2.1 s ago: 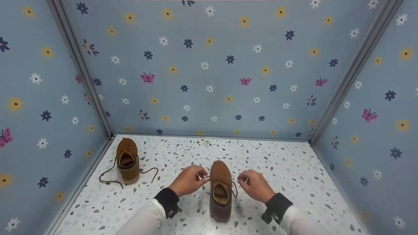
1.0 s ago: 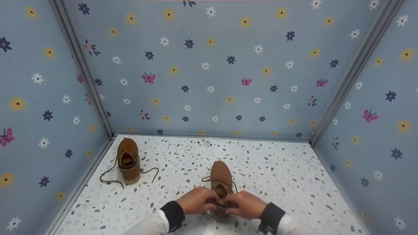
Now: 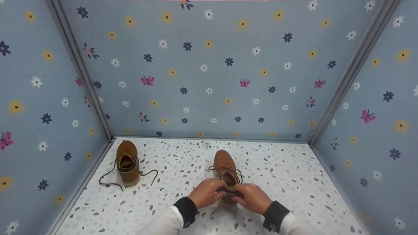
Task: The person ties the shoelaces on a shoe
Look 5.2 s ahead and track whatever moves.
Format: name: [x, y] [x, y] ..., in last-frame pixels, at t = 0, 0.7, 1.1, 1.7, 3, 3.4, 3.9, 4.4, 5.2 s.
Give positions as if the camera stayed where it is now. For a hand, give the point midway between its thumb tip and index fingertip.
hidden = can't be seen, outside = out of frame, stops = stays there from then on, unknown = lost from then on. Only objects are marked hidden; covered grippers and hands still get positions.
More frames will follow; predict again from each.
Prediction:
brown suede shoe: [226, 175] [234, 158] [232, 153] stops
left hand: [222, 188] [226, 168] [224, 162] [222, 162] [191, 163] [176, 161] [139, 156] [116, 162] [118, 168]
right hand: [228, 193] [232, 172] [232, 165] [231, 162] [210, 163] [196, 163] [179, 166] [169, 172] [157, 175]

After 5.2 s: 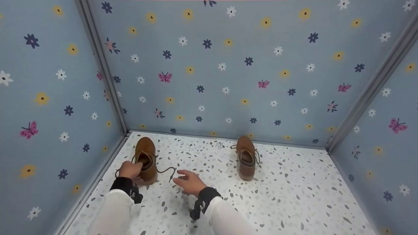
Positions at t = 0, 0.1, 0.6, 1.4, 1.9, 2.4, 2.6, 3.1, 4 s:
brown suede shoe: [146, 159] [148, 161] [168, 164] [190, 165] [207, 166] [214, 168] [218, 169] [220, 175] [216, 173]
brown shoelace: [158, 170] [160, 171] [167, 155] [191, 156] [209, 158] [217, 162] [221, 164] [223, 168] [231, 175]
left hand: [133, 162] [134, 163] [154, 170] [177, 173] [193, 176] [199, 168] [204, 174] [206, 185] [203, 179]
right hand: [171, 172] [171, 172] [177, 166] [193, 165] [206, 171] [216, 176] [221, 178] [225, 183] [242, 185]

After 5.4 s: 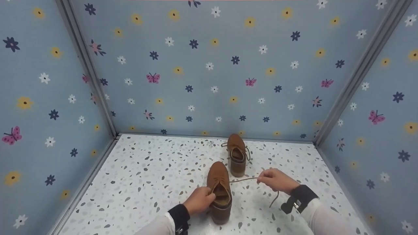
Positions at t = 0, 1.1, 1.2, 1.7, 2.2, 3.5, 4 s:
left hand: [208, 194] [190, 185] [188, 184] [186, 174] [192, 164] [199, 169] [204, 160]
right hand: [253, 178] [255, 181] [256, 180] [254, 179] [254, 174] [252, 163] [252, 158]

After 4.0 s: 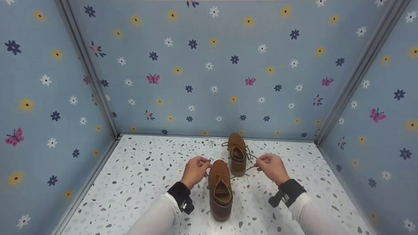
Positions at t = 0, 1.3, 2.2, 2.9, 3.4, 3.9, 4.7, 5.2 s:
left hand: [205, 160] [215, 165] [221, 166] [223, 167] [225, 170] [222, 168] stops
right hand: [252, 158] [248, 153] [235, 144] [229, 142] [224, 140] [232, 147] [228, 173] [229, 176]

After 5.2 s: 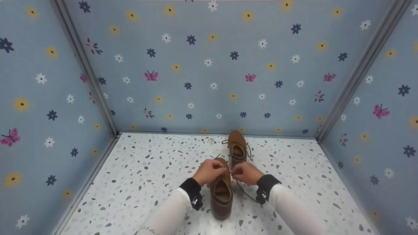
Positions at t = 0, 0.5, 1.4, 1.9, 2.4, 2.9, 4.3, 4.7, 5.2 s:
right hand: [229, 174] [245, 174] [246, 167] [238, 163] [233, 164] [227, 169] [225, 178] [235, 175] [231, 169]

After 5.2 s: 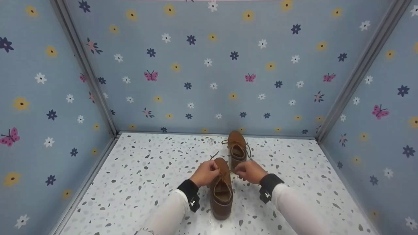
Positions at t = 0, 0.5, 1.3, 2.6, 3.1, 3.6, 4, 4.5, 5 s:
left hand: [214, 169] [213, 169] [213, 169] [213, 170] [213, 170] [215, 168] [215, 160] [210, 153] [209, 151]
right hand: [231, 169] [223, 167] [223, 169] [232, 150] [229, 151] [231, 148] [235, 147] [231, 149] [235, 146]

